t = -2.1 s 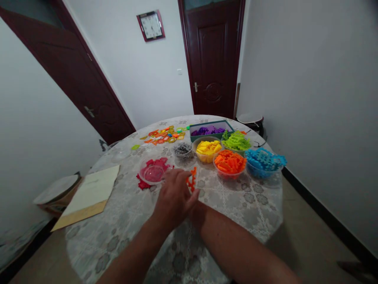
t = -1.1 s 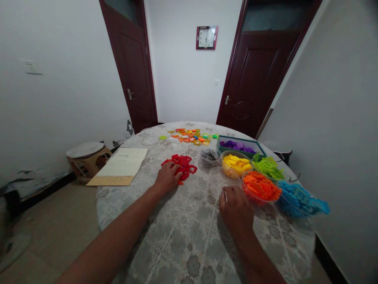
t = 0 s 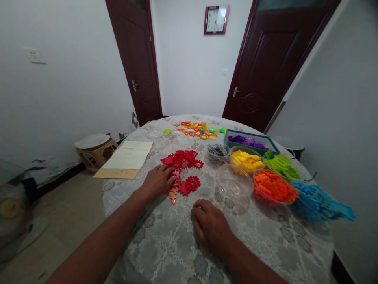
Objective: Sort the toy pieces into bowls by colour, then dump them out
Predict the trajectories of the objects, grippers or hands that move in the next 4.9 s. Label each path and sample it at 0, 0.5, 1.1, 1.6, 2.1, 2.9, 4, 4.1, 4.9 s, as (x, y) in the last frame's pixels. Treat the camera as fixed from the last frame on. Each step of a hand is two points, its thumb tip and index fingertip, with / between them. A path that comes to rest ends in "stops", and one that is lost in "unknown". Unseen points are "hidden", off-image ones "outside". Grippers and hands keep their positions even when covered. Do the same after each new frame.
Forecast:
red toy pieces: (182, 170) (183, 169) (180, 168) (182, 169) (184, 168) (181, 168) (177, 167) (176, 166) (175, 163)
left hand: (175, 177)/(176, 172) (189, 166)/(190, 158) (187, 168)/(184, 161) (191, 160)/(189, 153) (189, 169)/(189, 162) (176, 177)/(174, 168) (173, 187)/(174, 175) (173, 193)/(175, 178) (188, 201)/(195, 186)
right hand: (197, 219)/(191, 216) (197, 219)/(191, 219) (196, 218)/(191, 219) (196, 217)/(192, 219) (196, 217)/(192, 220) (195, 216)/(192, 218) (198, 214)/(194, 213) (198, 214)/(194, 213) (249, 197)/(241, 191)

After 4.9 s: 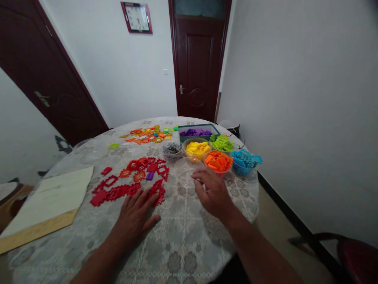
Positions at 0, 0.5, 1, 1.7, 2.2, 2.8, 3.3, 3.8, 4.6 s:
clear plastic bowl: (219, 164) (218, 165) (218, 165) (223, 166) (130, 191) (130, 185) (131, 172) (219, 159) (220, 173)
orange toy pieces: (219, 162) (218, 162) (218, 162) (224, 162) (139, 183) (138, 183) (135, 190) (133, 188) (133, 188)
left hand: (155, 213)/(158, 194) (154, 209)/(158, 193) (153, 211)/(157, 198) (137, 203)/(137, 193) (110, 206)/(108, 196) (111, 208)/(110, 196) (111, 210)/(110, 194) (108, 208)/(111, 192) (128, 217)/(126, 200)
right hand: (197, 182)/(190, 180) (225, 176)/(221, 172) (222, 175)/(220, 175) (227, 183)/(229, 179) (141, 191)/(144, 193) (140, 182)/(143, 182) (144, 174)/(145, 174) (233, 166)/(232, 165) (221, 177)/(219, 175)

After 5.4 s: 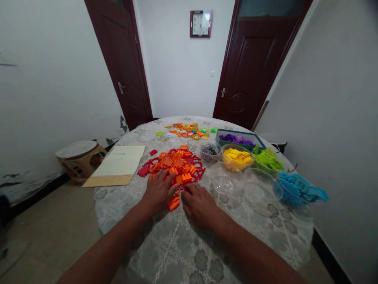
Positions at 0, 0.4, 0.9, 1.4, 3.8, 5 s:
left hand: (175, 185)/(175, 175) (179, 167)/(176, 162) (194, 165)/(190, 161) (172, 172)/(171, 165) (176, 160)/(171, 152) unknown
right hand: (184, 205)/(182, 197) (183, 202)/(181, 193) (185, 201)/(181, 193) (186, 199)/(183, 190) (188, 199)/(183, 190) (191, 198)/(187, 190)

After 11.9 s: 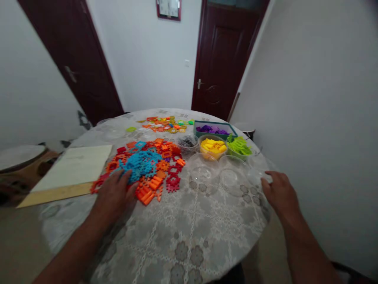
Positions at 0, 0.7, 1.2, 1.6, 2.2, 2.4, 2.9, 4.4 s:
red toy pieces: (148, 168) (148, 168) (139, 170) (138, 168) (136, 172) stops
orange toy pieces: (149, 177) (149, 177) (142, 179) (139, 174) (137, 179) (138, 180) (138, 179) (139, 175)
blue toy gears: (141, 163) (126, 164) (131, 154) (135, 158) (135, 160) (137, 162) (139, 161) (138, 164)
right hand: (255, 175)/(255, 172) (148, 205)/(143, 200) (148, 204)/(142, 200) (148, 205)/(140, 199) (151, 201)/(143, 196) (151, 200)/(144, 197) (151, 200)/(144, 198) (153, 196)/(148, 195)

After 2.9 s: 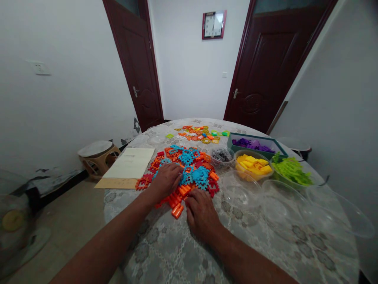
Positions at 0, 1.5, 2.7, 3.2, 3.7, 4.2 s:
blue toy gears: (187, 167) (184, 169) (183, 170) (179, 170) stops
left hand: (182, 175)/(186, 172) (189, 193)/(192, 187) (179, 182)/(181, 174) (179, 178)/(181, 173) (173, 175)/(175, 173) (159, 171)/(163, 168)
right hand: (189, 207)/(184, 203) (192, 204)/(188, 201) (174, 255)/(166, 237) unknown

